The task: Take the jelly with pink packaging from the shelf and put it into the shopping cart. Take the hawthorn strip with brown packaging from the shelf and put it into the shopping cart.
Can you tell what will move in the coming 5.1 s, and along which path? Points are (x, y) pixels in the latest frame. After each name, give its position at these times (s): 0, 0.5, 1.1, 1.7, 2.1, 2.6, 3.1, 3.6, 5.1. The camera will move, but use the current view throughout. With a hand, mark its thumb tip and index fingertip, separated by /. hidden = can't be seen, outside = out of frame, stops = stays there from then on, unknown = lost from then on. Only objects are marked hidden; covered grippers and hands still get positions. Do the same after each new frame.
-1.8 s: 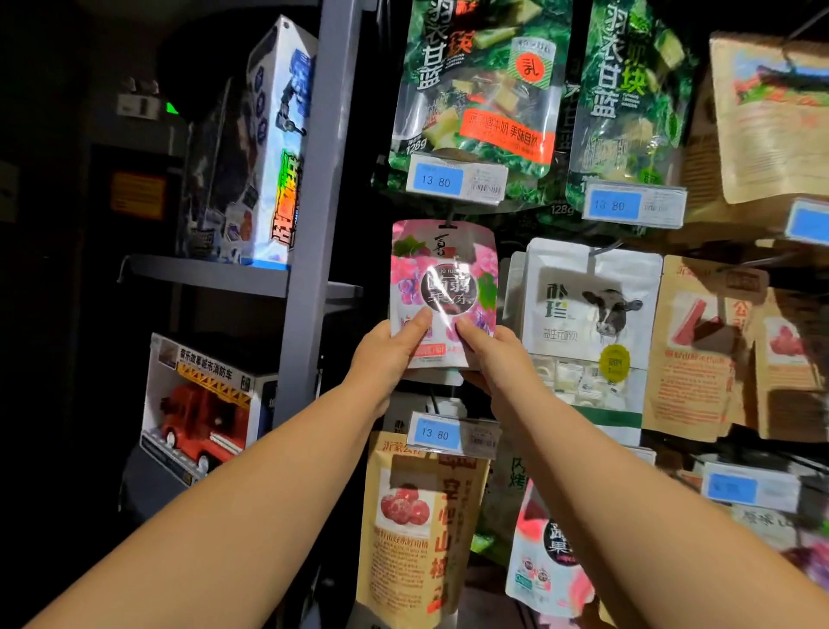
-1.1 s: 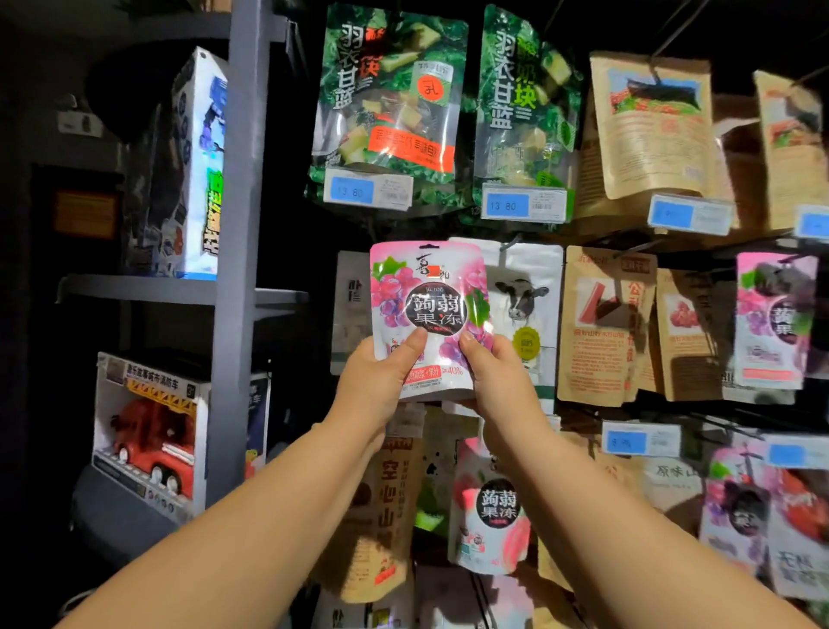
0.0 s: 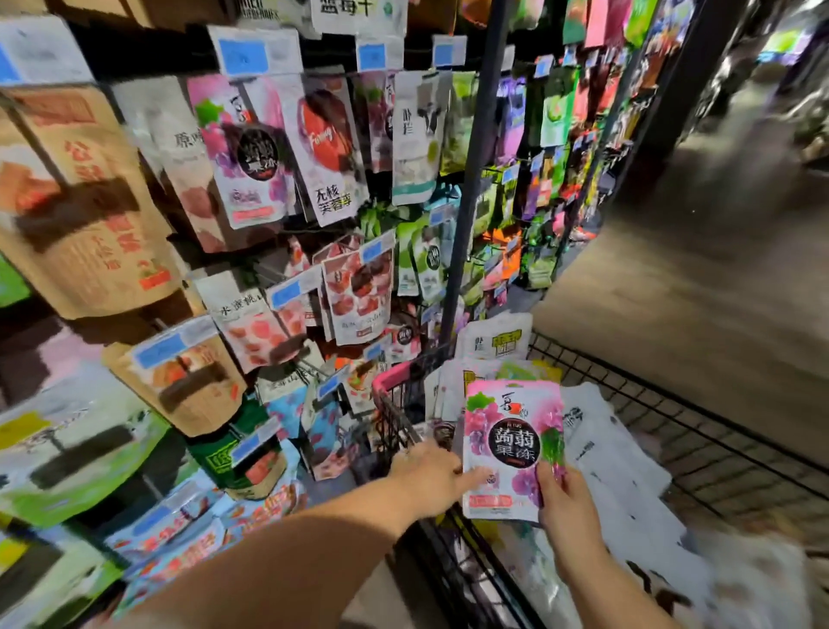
pink grape jelly pouch: (513, 447) (502, 467) (357, 513) stops
brown hawthorn snack pouch: outside outside outside outside outside outside outside outside (429, 503)
left hand: (486, 473)/(450, 489) (454, 507)/(441, 505) (416, 554)/(398, 538) (358, 571)/(342, 542) (100, 468)/(95, 464) outside outside outside (336, 516)/(307, 488)
right hand: (541, 464)/(534, 483) (529, 480)/(518, 497) (466, 494)/(459, 502) (383, 479)/(377, 496) (206, 412)/(202, 430) outside outside outside (466, 473)/(456, 498)

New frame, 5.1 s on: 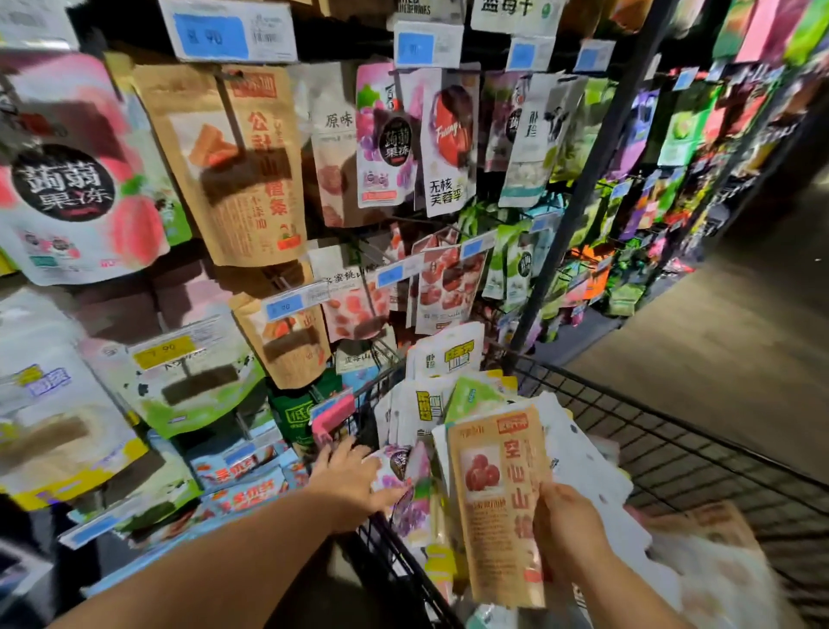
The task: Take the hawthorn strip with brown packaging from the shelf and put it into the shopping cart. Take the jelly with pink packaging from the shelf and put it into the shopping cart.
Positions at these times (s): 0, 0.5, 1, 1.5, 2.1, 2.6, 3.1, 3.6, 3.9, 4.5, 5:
brown hawthorn snack pouch: (501, 503) (480, 533) (504, 517) (625, 494) stops
pink peach jelly pouch: (62, 175) (62, 175) (62, 175) (62, 175) (69, 181) (100, 176) (298, 257) (494, 391) (541, 435) (569, 431) (580, 402)
black wire shopping cart: (583, 506) (583, 506) (583, 506) (583, 506) (583, 506) (583, 506) (583, 506) (583, 506) (627, 394) (640, 362) (649, 342)
left hand: (416, 490)/(382, 459) (382, 489)/(368, 451) (422, 477)/(390, 454) (274, 323)/(255, 316) (32, 180)/outside (59, 169)/(59, 180) (275, 243)/(272, 254) (461, 388)/(456, 371) (438, 427)/(429, 378) unknown
right hand: (540, 483)/(526, 506) (510, 468)/(513, 469) (493, 429)/(486, 432) (346, 291)/(346, 303) (75, 146)/(114, 162) (127, 132)/(122, 143) (319, 223)/(313, 238) (524, 372)/(512, 384) (578, 425)/(565, 429) (602, 426)/(591, 440) (607, 389)/(601, 403)

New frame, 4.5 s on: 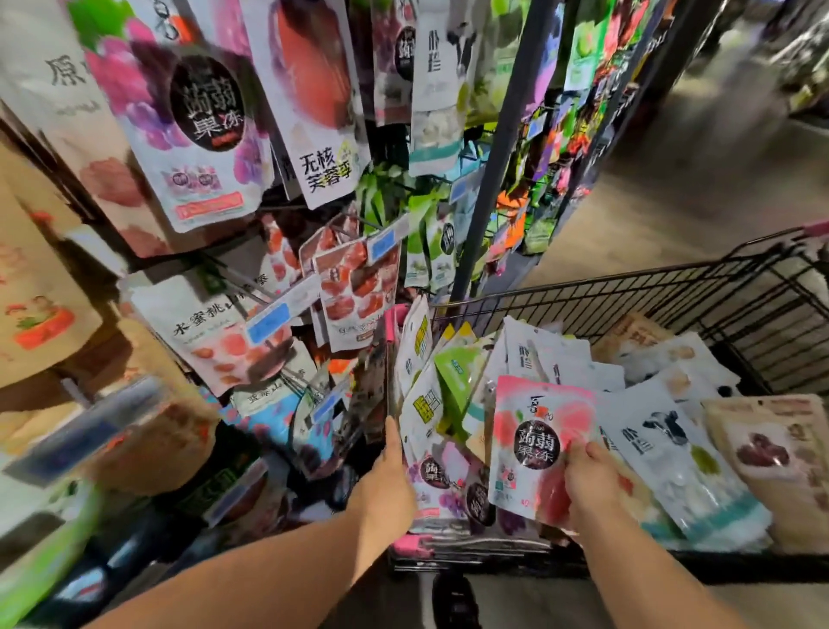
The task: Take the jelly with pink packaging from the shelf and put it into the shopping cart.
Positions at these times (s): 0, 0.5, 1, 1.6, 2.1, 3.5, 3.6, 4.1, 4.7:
pink peach jelly pouch: (539, 449) (542, 401) (530, 408) (566, 418) (572, 410) hidden hidden hidden hidden
pink grape jelly pouch: (192, 104) (192, 104) (192, 104) (192, 104) (192, 104) (192, 104) (192, 104) (203, 107) (269, 119)
black wire shopping cart: (636, 412) (627, 370) (609, 355) (647, 376) (658, 382) (683, 360) stops
right hand: (575, 439)/(563, 451) (565, 380)/(562, 397) (559, 398)/(566, 411) (599, 406)/(606, 422) (603, 399)/(603, 410) (404, 186)/(411, 192) (343, 152)/(347, 159) (241, 87)/(270, 77) (283, 57)/(270, 89)

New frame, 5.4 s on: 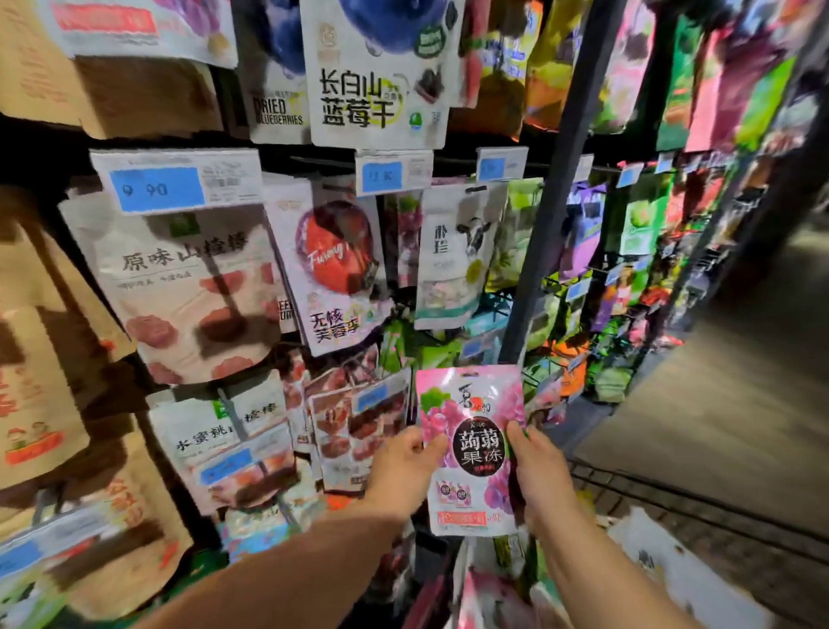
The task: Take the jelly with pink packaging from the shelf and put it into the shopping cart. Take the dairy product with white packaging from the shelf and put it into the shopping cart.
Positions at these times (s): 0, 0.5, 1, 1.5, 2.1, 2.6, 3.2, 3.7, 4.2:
pink grape jelly pouch: (473, 449) (573, 598) (618, 618) (604, 613) (590, 588) stops
white dairy candy pouch with cow picture: (457, 254) (457, 254) (457, 254) (457, 254) (457, 254) (462, 250) (468, 264) (495, 296) (574, 518)
left hand: (449, 432)/(443, 453) (547, 614)/(540, 590) (482, 551)/(462, 510) (466, 535)/(452, 522) (462, 347)/(454, 355) (436, 262)/(412, 264) (428, 242)/(432, 264) (457, 263)/(471, 279) (530, 480)/(521, 494)
right hand: (501, 417)/(491, 432) (612, 577)/(591, 588) (668, 616)/(654, 626) (649, 556)/(660, 558) (535, 384)/(528, 389) (496, 287)/(491, 294) (502, 260)/(494, 274) (537, 292)/(524, 316) (637, 511)/(620, 522)

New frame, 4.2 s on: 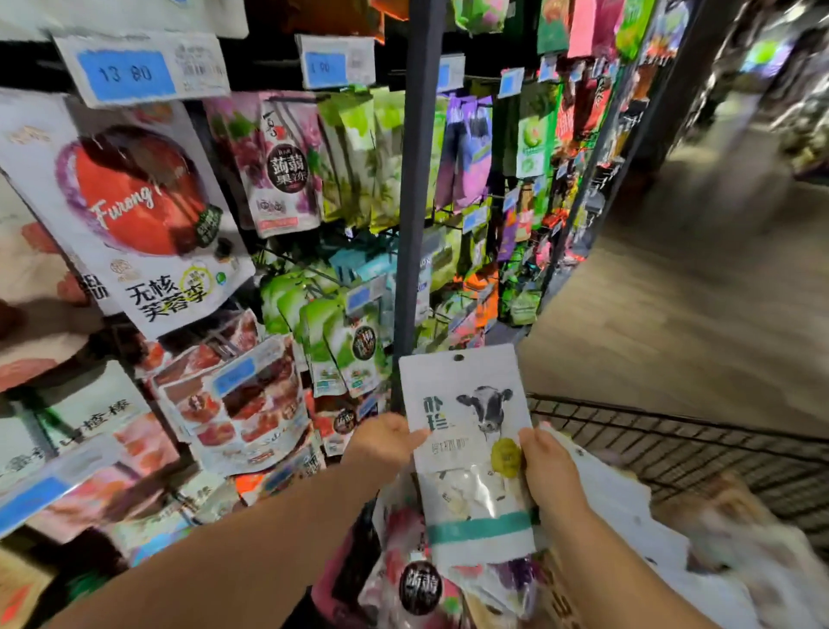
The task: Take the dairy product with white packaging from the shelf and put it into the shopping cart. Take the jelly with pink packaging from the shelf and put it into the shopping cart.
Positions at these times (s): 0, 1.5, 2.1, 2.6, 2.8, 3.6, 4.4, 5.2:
white dairy candy pouch with cow picture: (471, 454) hidden hidden hidden hidden hidden (509, 542) (555, 494)
pink grape jelly pouch: hidden hidden hidden hidden hidden (128, 102) (395, 482) (442, 441)
left hand: (422, 429)/(411, 447) (43, 195)/(71, 210) unknown
right hand: (527, 434)/(512, 448) (136, 177)/(131, 185) outside outside outside (260, 141)/(250, 181) (496, 554)/(497, 544) (505, 540)/(521, 494)

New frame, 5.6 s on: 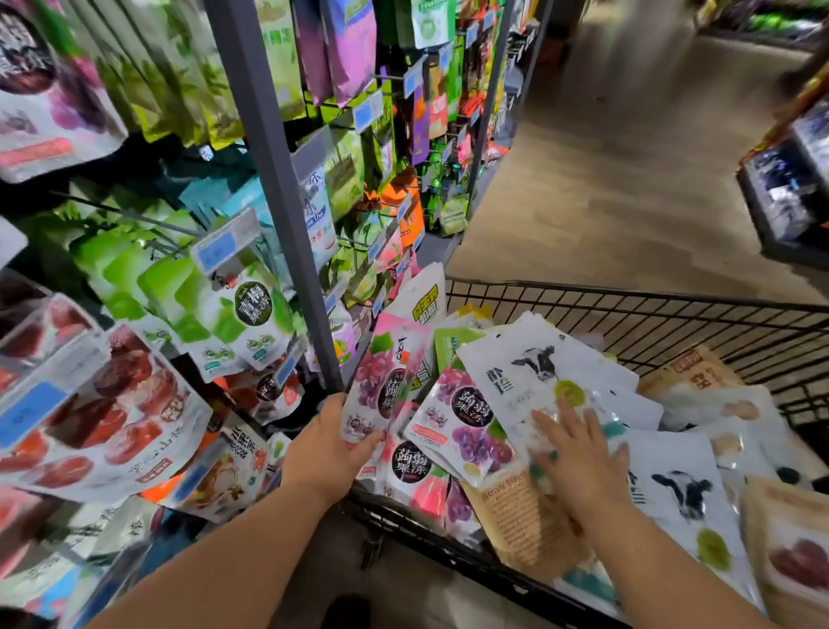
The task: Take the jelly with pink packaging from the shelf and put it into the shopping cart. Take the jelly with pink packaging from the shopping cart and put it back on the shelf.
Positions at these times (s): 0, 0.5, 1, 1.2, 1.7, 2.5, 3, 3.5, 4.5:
pink grape jelly pouch: (469, 415) (469, 415) (485, 368) (484, 373) (481, 372) (486, 359) (453, 251) (353, 196) (230, 119)
white dairy candy pouch with cow picture: (544, 392) (564, 356) (578, 340) (578, 340) (578, 340) (578, 340) (578, 340) hidden hidden
pink grape jelly pouch: (386, 381) (413, 347) (423, 334) (422, 338) (425, 337) (413, 322) (357, 255) (245, 205) (47, 82)
left hand: (381, 425)/(348, 395) (401, 382)/(374, 353) (409, 366)/(385, 335) (409, 370)/(383, 338) (416, 371)/(395, 340) (415, 358)/(375, 325) (375, 293)/(344, 277) (279, 248)/(249, 234) (78, 102)/(93, 131)
right hand: (533, 446)/(535, 405) (540, 404)/(586, 381) (500, 394)/(517, 419) (499, 385)/(517, 412) (505, 393)/(512, 406) (511, 355)/(501, 364) (499, 248)/(485, 257) (400, 165)/(394, 181) (260, 166)/(258, 150)

